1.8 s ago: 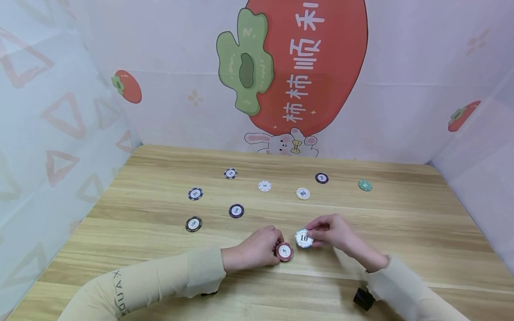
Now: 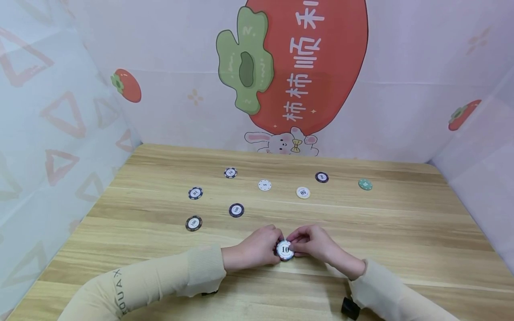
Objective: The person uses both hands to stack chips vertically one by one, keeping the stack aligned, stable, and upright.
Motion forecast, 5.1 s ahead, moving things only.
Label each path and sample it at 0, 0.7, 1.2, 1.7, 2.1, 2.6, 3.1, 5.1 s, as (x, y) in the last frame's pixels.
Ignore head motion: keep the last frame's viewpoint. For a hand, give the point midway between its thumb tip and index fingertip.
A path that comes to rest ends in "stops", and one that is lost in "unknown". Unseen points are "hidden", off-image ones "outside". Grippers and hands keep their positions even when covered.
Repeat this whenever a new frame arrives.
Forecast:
green 20 poker chip: (365, 185) (365, 185) (365, 185) (365, 185) (365, 185) (365, 184) (364, 183) (353, 193)
right hand: (285, 246) (285, 243) (303, 226) (326, 205) (337, 193) (348, 187) (357, 183) (350, 193)

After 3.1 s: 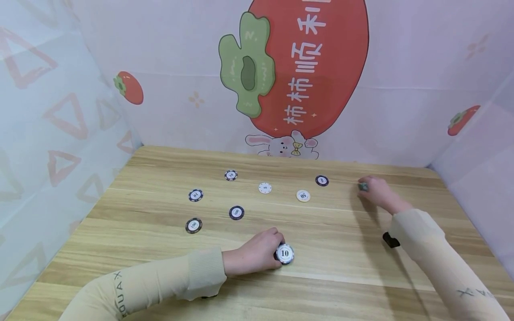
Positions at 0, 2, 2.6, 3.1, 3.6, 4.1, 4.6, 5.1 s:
green 20 poker chip: (364, 186) (353, 196) (341, 207) (333, 213) (326, 220) (319, 226) (309, 233) (299, 241)
right hand: (357, 187) (350, 197) (338, 208) (328, 213) (322, 217) (315, 221) (306, 228) (296, 237)

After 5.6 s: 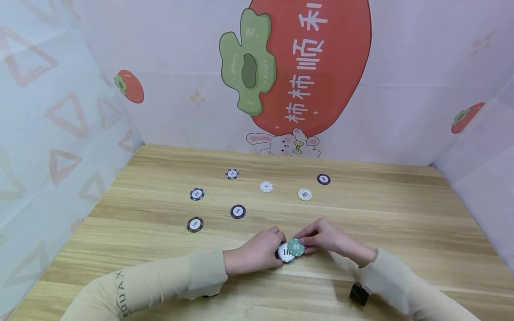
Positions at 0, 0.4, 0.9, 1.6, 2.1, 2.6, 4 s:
green 20 poker chip: (296, 247) (292, 249) (286, 252) stops
right hand: (293, 242) (290, 245) (287, 247) (286, 238) (290, 217) (292, 203) (299, 195)

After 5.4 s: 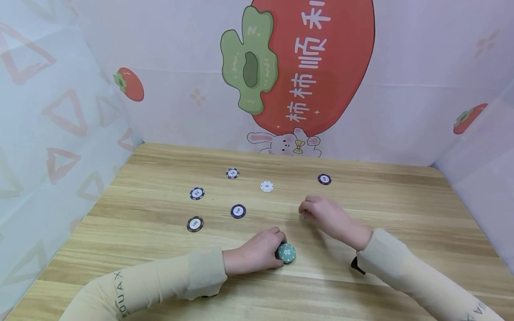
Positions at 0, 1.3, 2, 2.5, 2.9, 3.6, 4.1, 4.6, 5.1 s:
cream 50 poker chip: (304, 216) (299, 243) (294, 248) (289, 250) stops
right hand: (300, 216) (296, 238) (291, 244) (288, 248) (286, 249) (287, 242) (294, 220) (302, 201) (307, 185)

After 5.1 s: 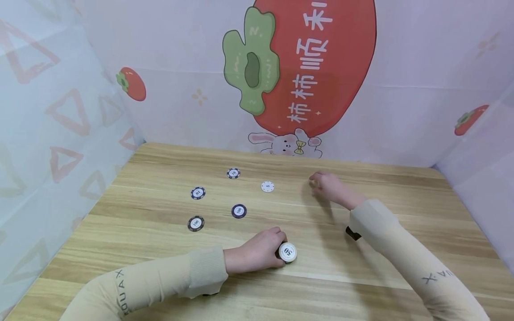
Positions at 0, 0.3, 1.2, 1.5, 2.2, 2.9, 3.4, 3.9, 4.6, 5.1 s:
dark purple 500 poker chip: (325, 179) (325, 179) (322, 179) (322, 179) (322, 184) (319, 199) (316, 211) (313, 222) (306, 233) (300, 240)
right hand: (308, 186) (311, 181) (318, 179) (318, 179) (317, 184) (314, 197) (312, 206) (308, 216) (304, 228) (298, 236)

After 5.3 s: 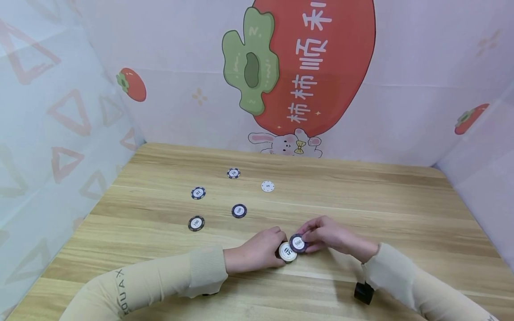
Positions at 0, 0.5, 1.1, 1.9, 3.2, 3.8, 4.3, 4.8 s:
dark purple 500 poker chip: (298, 243) (294, 246) (289, 250) stops
left hand: (280, 257) (281, 257) (280, 257) (281, 257) (261, 247) (232, 225) (208, 221) (193, 225)
right hand: (297, 239) (293, 242) (289, 246) (287, 245) (282, 258) stops

